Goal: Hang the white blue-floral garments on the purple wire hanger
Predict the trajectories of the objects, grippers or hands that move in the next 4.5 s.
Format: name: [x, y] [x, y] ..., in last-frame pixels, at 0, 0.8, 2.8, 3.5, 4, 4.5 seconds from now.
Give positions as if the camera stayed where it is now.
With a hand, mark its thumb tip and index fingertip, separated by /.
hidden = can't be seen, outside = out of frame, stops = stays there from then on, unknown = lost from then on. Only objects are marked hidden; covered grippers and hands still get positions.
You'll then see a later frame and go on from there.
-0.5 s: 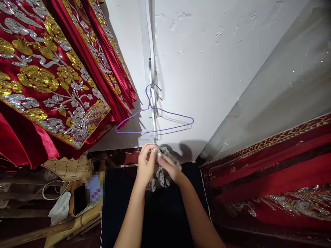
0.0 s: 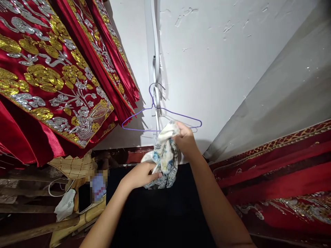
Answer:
white blue-floral garment: [164, 158] [152, 158] [166, 151] [160, 193] [139, 195] [158, 140]
purple wire hanger: [159, 117] [161, 122] [159, 119] [144, 167] [146, 164] [164, 104]
right hand: [171, 137]/[167, 131] [170, 142]/[178, 144] [197, 127]/[188, 126] [159, 154]/[155, 139] [154, 155]/[155, 135] [180, 125]/[193, 100]

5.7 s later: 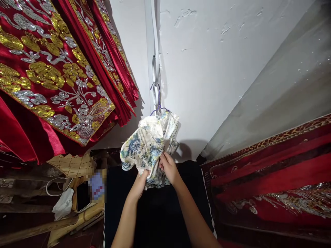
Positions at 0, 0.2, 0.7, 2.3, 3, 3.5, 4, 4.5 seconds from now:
white blue-floral garment: [153, 146] [152, 146] [151, 148] [161, 140] [166, 149] [169, 170] [166, 156] [152, 159]
left hand: [150, 169]/[149, 161] [149, 169]/[149, 162] [142, 163]/[137, 157] [128, 122]/[129, 121] [143, 152]/[145, 154] [165, 156]/[169, 157] [157, 166]/[158, 161] [127, 156]/[131, 159]
right hand: [160, 154]/[161, 161] [158, 156]/[159, 162] [160, 158]/[164, 165] [158, 141]/[158, 149] [167, 161]/[171, 169] [173, 149]/[161, 156] [167, 130]/[166, 127] [163, 130]/[165, 136]

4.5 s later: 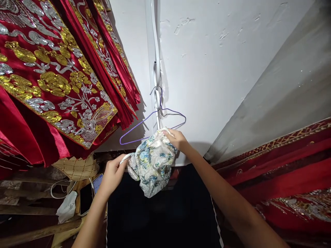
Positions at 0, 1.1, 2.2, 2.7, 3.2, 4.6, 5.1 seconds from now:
white blue-floral garment: [154, 163] [158, 165] [177, 154] [164, 154] [167, 150] [179, 184] [159, 192]
purple wire hanger: [156, 123] [172, 125] [168, 121] [159, 121] [162, 119] [157, 145] [146, 159]
left hand: [130, 160]/[133, 162] [129, 140]/[131, 143] [134, 128]/[136, 125] [139, 120]/[141, 114] [130, 129]/[131, 131] [158, 134]/[160, 141] [162, 146]/[169, 153]
right hand: [165, 133]/[166, 139] [174, 143]/[186, 149] [214, 127]/[212, 133] unknown

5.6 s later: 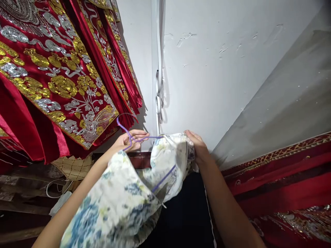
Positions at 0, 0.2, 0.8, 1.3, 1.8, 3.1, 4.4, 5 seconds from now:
white blue-floral garment: [134, 193] [154, 151] [162, 156] [159, 152] [153, 152] [155, 152] [158, 153] [167, 170]
purple wire hanger: [139, 148] [154, 118] [156, 129] [156, 124] stops
right hand: [185, 131]/[184, 137] [204, 116]/[197, 119] [207, 143]/[201, 144] [183, 161]/[184, 159] [155, 166]/[157, 176] [162, 131]/[161, 139] [153, 164]/[154, 173] [171, 157]/[162, 167]

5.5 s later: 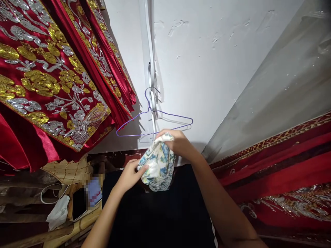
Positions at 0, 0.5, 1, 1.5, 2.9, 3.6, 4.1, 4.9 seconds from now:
white blue-floral garment: [158, 164] [144, 173] [151, 167] [149, 166] [158, 157] [158, 158] [167, 160] [161, 146]
purple wire hanger: [154, 121] [154, 121] [154, 121] [159, 127] [158, 123] [156, 127] [152, 124] [142, 115]
left hand: [149, 166]/[149, 168] [123, 178]/[119, 185] [124, 172]/[127, 172] [130, 162]/[129, 170] [129, 136]/[130, 139] [126, 122]/[125, 124] [131, 122]/[133, 126] [126, 123]/[127, 123]
right hand: [164, 142]/[157, 140] [161, 144]/[156, 141] [168, 144]/[167, 143] [163, 147]/[161, 146] [193, 132]/[198, 116] [190, 146]/[195, 153] [183, 130]/[176, 137] [203, 113]/[186, 115]

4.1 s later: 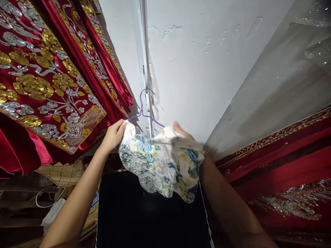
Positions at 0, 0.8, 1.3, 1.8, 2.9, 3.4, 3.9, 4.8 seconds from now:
white blue-floral garment: [161, 162] [156, 148] [144, 201] [128, 192] [152, 152] [156, 152] [149, 147] [149, 149]
purple wire hanger: [147, 126] [137, 117] [131, 178] [120, 177] [149, 127] [151, 127] [151, 122] [151, 122]
left hand: [127, 124]/[129, 128] [121, 125]/[122, 125] [141, 166]/[151, 171] [129, 163]/[123, 179] [135, 149]/[126, 143] [142, 146]/[140, 150] [148, 161]/[148, 164] [147, 165]/[147, 163]
right hand: [177, 132]/[171, 139] [195, 115]/[181, 117] [150, 157]/[144, 137] [174, 156]/[176, 159] [188, 134]/[183, 138] [189, 136]/[186, 138] [156, 159]/[154, 170] [152, 163]/[154, 173]

